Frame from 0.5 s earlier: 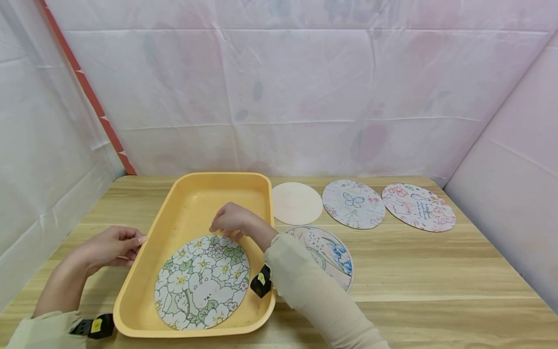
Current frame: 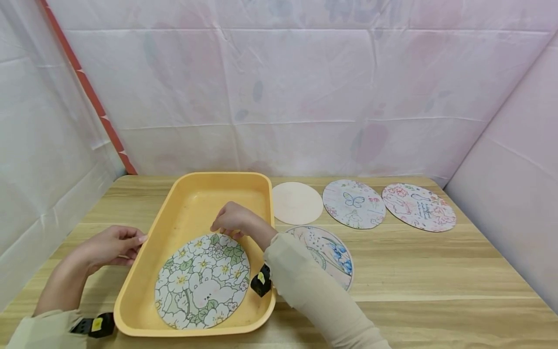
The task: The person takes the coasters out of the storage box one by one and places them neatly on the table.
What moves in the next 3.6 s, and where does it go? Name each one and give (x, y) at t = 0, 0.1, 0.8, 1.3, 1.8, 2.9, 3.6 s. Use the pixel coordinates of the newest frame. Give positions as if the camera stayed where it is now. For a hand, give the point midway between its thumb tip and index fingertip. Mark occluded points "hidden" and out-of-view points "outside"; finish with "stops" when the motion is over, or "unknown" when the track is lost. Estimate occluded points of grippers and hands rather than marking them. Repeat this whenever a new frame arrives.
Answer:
white floral coaster with a bear: (203, 281) (203, 280) (203, 280) (204, 279) (205, 276) (223, 245) hidden
right hand: (217, 233) (217, 234) (219, 238) (217, 235) (215, 231) (242, 209) unknown

